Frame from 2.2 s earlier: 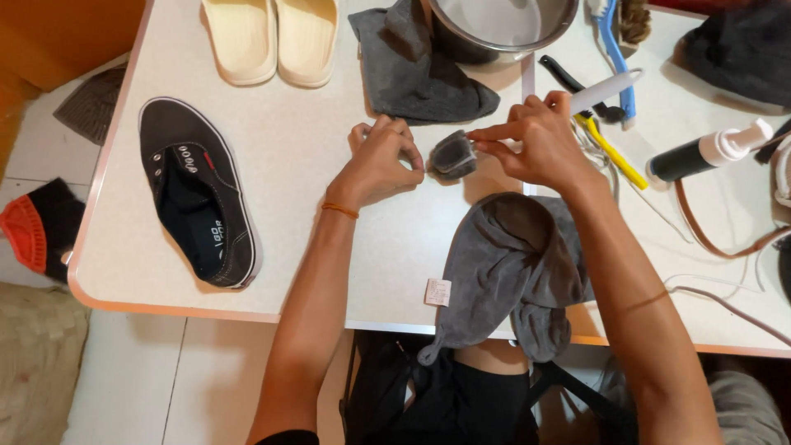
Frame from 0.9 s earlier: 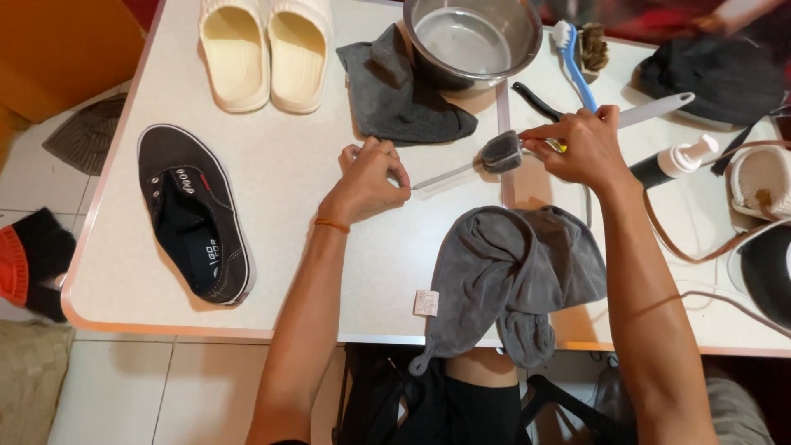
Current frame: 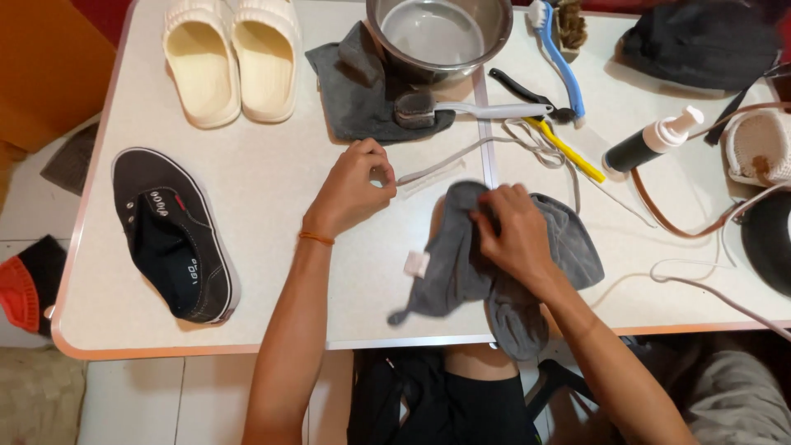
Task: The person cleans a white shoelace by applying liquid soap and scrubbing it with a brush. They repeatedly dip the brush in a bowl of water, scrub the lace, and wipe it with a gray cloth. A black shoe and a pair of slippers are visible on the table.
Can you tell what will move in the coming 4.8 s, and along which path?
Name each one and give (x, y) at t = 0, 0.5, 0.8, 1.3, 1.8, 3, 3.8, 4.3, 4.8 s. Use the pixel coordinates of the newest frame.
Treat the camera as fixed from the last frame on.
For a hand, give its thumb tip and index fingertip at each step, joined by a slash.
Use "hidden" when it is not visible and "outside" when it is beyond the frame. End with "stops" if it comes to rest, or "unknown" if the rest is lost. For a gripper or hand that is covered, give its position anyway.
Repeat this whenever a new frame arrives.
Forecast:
white shoelace: (494, 141) (492, 168) (494, 154) (489, 150) (497, 147) (535, 152) (520, 144) (483, 184) (459, 205)
gray cloth with white tag: (507, 257) (479, 250) (467, 232) (451, 240) (481, 228) (504, 217) (485, 209) (520, 272) (513, 275)
left hand: (393, 189)/(391, 191) (390, 165)/(385, 164) (403, 155)/(394, 140) (398, 159)/(395, 144) (377, 184)/(386, 164) (374, 187)/(384, 164) (383, 179)/(398, 159) (378, 158)/(395, 161) (369, 140)/(376, 143)
right hand: (474, 216)/(482, 206) (425, 230)/(420, 215) (397, 217)/(404, 171) (372, 251)/(364, 209) (427, 194)/(415, 160) (453, 165)/(453, 146) (407, 169)/(426, 135) (439, 254)/(445, 213) (476, 195)/(462, 177)

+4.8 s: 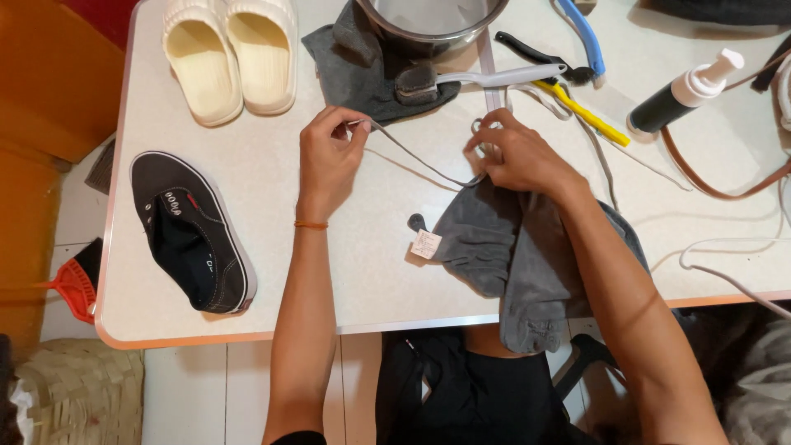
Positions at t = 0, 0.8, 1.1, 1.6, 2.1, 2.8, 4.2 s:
white shoelace: (467, 183) (463, 162) (474, 140) (472, 138) (490, 126) stops
black soap bottle with white pump: (680, 96) (680, 96) (680, 96) (680, 96) (680, 96) (680, 96) (597, 98)
left hand: (364, 124)/(371, 126) (338, 144)/(339, 144) (346, 154)/(350, 154) (357, 166)/(354, 168) (372, 124)/(371, 120) (473, 310)/(461, 316) (378, 310)/(387, 302)
right hand: (483, 171)/(468, 153) (479, 168)/(482, 162) (507, 136)/(501, 136) (488, 129)/(500, 126) (632, 52)/(632, 42) (503, 345)/(506, 326) (578, 73)/(643, 12)

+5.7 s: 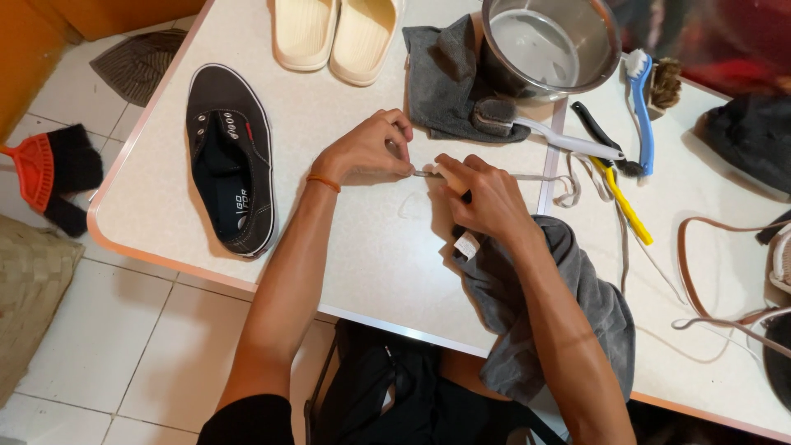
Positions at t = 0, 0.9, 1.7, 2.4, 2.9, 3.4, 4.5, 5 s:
scrub brush with pale gray handle: (545, 132) (545, 132) (545, 132) (545, 132) (545, 132) (566, 165) (529, 173) (545, 169)
white shoelace: (531, 178) (534, 175) (536, 175) (530, 175) (533, 178) (462, 176) (429, 171) (437, 171)
black soap bottle with white pump: (460, 188) (466, 185) (490, 193) (679, 170) (707, 209) stops
right hand: (444, 190)/(438, 160) (457, 190)/(448, 158) (480, 194)/(475, 165) (679, 148)/(747, 118) (657, 149)/(651, 151) (538, 171)/(535, 154) (490, 176)/(481, 167) (507, 172)/(496, 158)

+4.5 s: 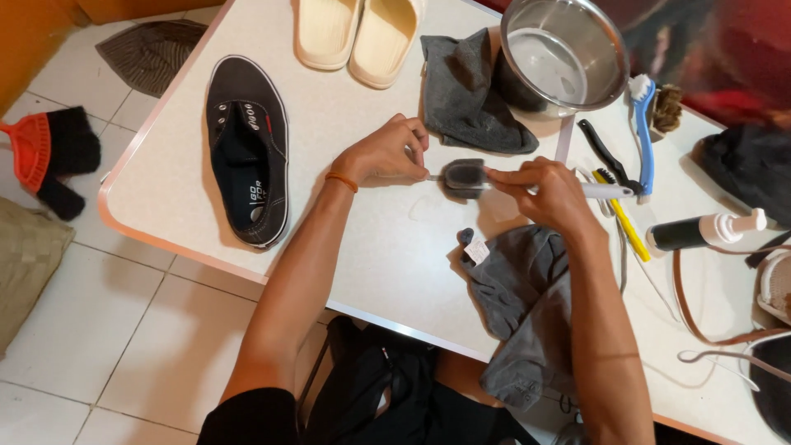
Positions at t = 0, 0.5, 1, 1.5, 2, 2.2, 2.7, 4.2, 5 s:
scrub brush with pale gray handle: (536, 187) (551, 184) (551, 180) (539, 182) (535, 177) (590, 190) (603, 192) (577, 185) (558, 174)
white shoelace: (435, 178) (443, 179) (443, 177) (432, 178) (576, 202) (466, 178) (473, 178) (456, 179) (442, 177)
right hand: (498, 187)/(490, 177) (513, 184)/(505, 170) (509, 184)/(500, 173) (495, 185)/(486, 175) (486, 182)/(480, 173) (537, 186)/(532, 178) (550, 190)/(544, 179) (524, 188)/(519, 178) (505, 180)/(498, 167)

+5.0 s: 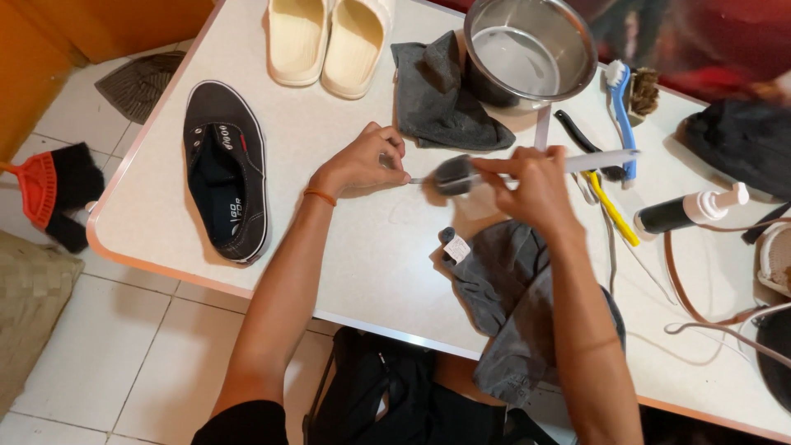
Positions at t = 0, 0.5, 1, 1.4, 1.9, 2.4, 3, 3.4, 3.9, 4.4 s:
scrub brush with pale gray handle: (534, 167) (565, 166) (581, 166) (542, 165) (508, 168) (509, 158) (522, 158) (528, 157) (507, 168) (553, 172)
white shoelace: (420, 180) (437, 178) (446, 178) (426, 179) (556, 191) (554, 192) (556, 192) (559, 193) (556, 194) (435, 177)
right hand: (483, 178)/(475, 166) (506, 174)/(498, 166) (522, 169)/(514, 163) (492, 172)/(485, 166) (467, 176)/(458, 168) (458, 169)/(450, 162) (470, 165)/(462, 161) (473, 164)/(462, 157) (459, 177)/(447, 169) (498, 176)/(495, 169)

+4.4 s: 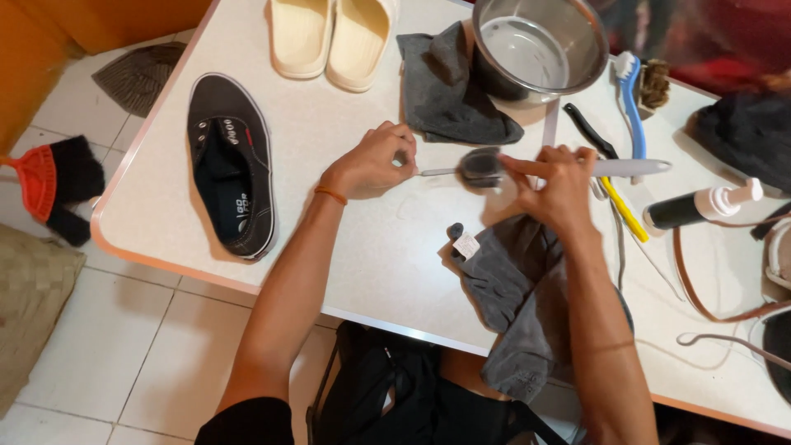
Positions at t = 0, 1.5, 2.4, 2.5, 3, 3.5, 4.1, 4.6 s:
scrub brush with pale gray handle: (564, 167) (532, 156) (522, 129) stops
white shoelace: (442, 172) (577, 183) (504, 171) (522, 173) (537, 167) (538, 165) (531, 176) (502, 223)
gray cloth with white tag: (529, 299) (529, 299) (529, 299) (529, 299) (553, 279) (469, 240) (517, 257) (548, 339)
left hand: (416, 168)/(411, 175) (415, 174)/(409, 181) (420, 172)/(417, 176) (420, 176)/(413, 179) (441, 157)/(436, 154) (442, 150)/(437, 146) (437, 153)/(435, 151) (437, 136)/(436, 137)
right hand: (507, 171)/(504, 164) (480, 171)/(471, 164) (525, 182)/(522, 167) (495, 247)/(499, 212) (433, 209)/(424, 205) (412, 216)/(398, 204) (484, 213)/(508, 177) (515, 297)/(519, 272)

